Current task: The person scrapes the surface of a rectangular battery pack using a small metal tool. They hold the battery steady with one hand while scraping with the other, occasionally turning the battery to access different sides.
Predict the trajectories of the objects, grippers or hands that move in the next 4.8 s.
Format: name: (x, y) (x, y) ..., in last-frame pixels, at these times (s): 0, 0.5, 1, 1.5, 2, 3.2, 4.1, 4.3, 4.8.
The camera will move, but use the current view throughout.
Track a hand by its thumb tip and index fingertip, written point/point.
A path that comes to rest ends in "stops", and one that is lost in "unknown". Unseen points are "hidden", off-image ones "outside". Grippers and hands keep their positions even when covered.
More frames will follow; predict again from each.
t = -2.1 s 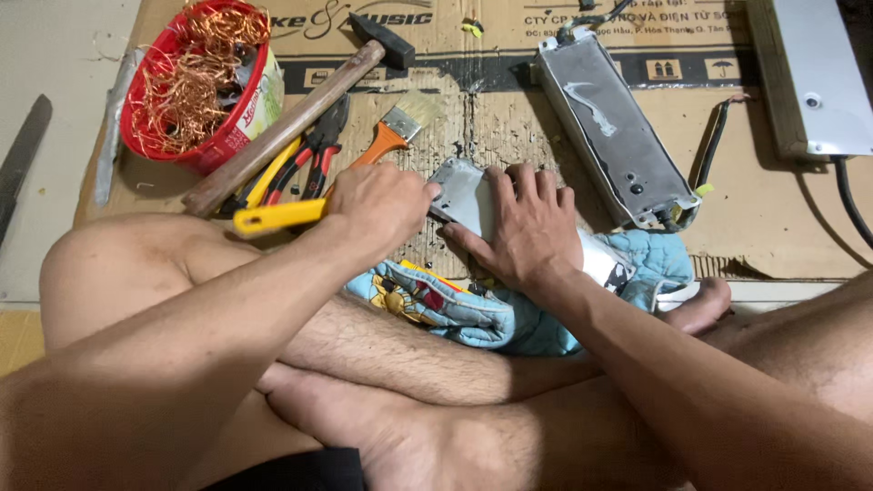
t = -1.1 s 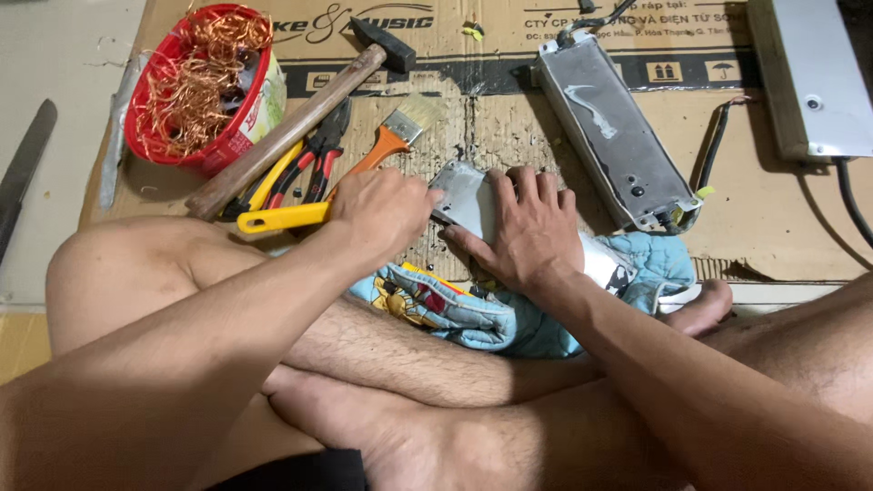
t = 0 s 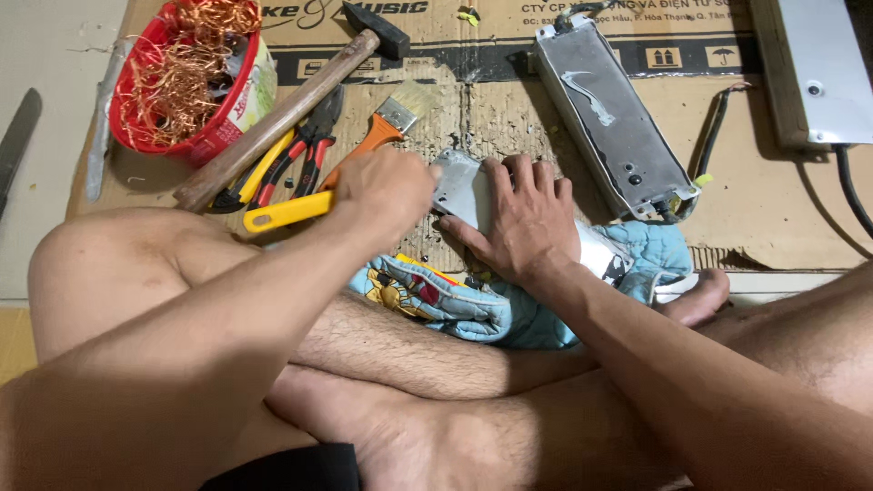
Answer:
yellow utility knife: (325, 203) (334, 198) (336, 194) (332, 195) (336, 190) (300, 225) (286, 206) (305, 217) (392, 166)
flat silver metal battery casing: (524, 222) (525, 221) (527, 220) (526, 221) (526, 221) (528, 221) (449, 186) (426, 193) (424, 188)
left hand: (440, 177)/(412, 201) (439, 171)/(415, 191) (440, 167)/(419, 187) (433, 164)/(412, 179) (441, 161)/(416, 174) (399, 208)/(383, 226) (411, 166)/(393, 173) (425, 192)/(404, 193) (483, 168)/(477, 175)
right hand: (445, 224)/(488, 166) (445, 223)/(488, 166) (446, 223)/(489, 166) (448, 224)/(491, 166) (446, 223)/(488, 166) (444, 227)/(496, 170) (454, 194)/(436, 209) (450, 206)/(447, 243) (483, 250)/(498, 204)

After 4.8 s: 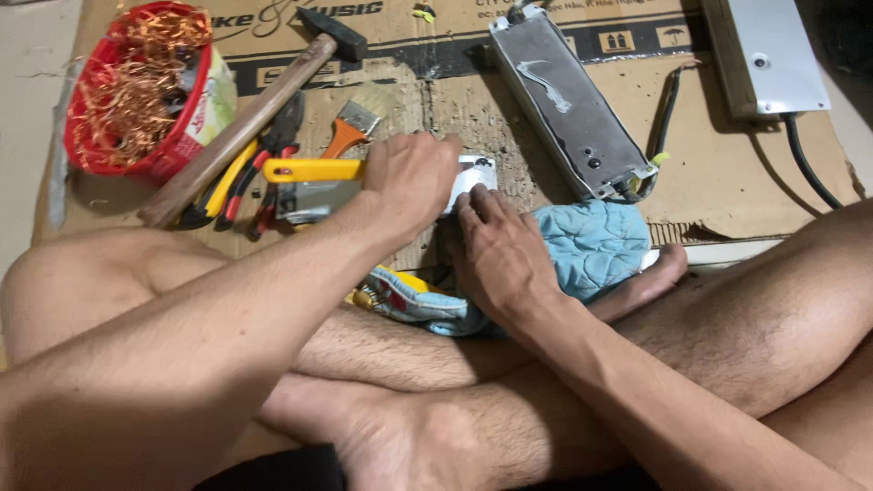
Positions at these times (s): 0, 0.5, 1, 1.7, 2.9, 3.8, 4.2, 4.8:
yellow utility knife: (353, 169) (367, 151) (369, 149) (373, 155) (165, 242) (237, 209) (263, 208) (269, 194)
flat silver metal battery casing: (387, 188) (390, 182) (393, 179) (391, 185) (411, 103) (480, 206) (492, 222) (495, 223)
left hand: (444, 164)/(440, 172) (449, 161)/(451, 170) (449, 160)/(449, 168) (456, 162)/(456, 166) (298, 151)/(312, 144) (357, 199)/(351, 201) (370, 215)/(362, 217) (375, 214)/(368, 219)
right hand: (451, 245)/(463, 199) (441, 246)/(461, 198) (444, 244)/(462, 197) (441, 252)/(462, 198) (484, 80)/(475, 101) (427, 229)/(450, 164) (418, 236)/(446, 175) (417, 238)/(447, 176)

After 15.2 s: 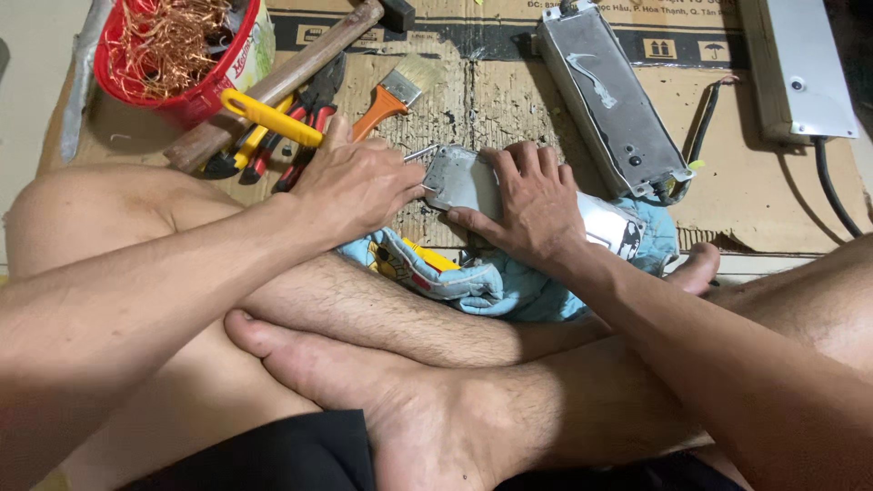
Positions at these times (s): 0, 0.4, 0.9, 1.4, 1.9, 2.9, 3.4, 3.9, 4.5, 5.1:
yellow utility knife: (314, 138) (311, 135) (306, 146) (300, 147) (300, 155) (304, 137) (306, 112) (308, 114) stops
left hand: (429, 180)/(412, 190) (423, 182)/(404, 185) (419, 181)/(403, 190) (408, 186)/(399, 191) (410, 190)/(403, 193) (411, 167)/(393, 177) (414, 160)/(396, 165) (416, 168)/(395, 171) (418, 169)/(397, 171) (421, 163)/(403, 167)

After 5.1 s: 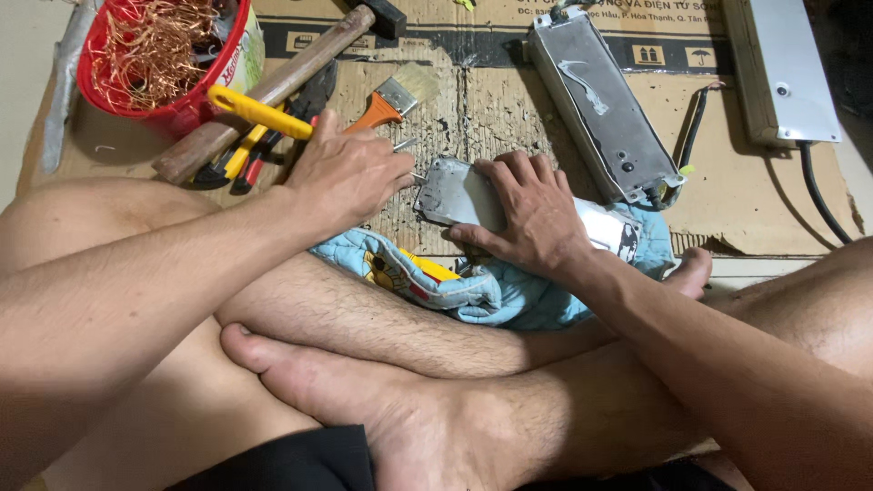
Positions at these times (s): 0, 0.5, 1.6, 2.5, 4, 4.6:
yellow utility knife: (304, 131) (306, 128) (306, 177) (306, 178) (307, 159) (308, 167)
left hand: (416, 174)/(397, 177) (415, 164)/(402, 171) (416, 189)/(404, 200) (410, 183)/(404, 197) (419, 194)/(409, 200) (421, 189)/(409, 200)

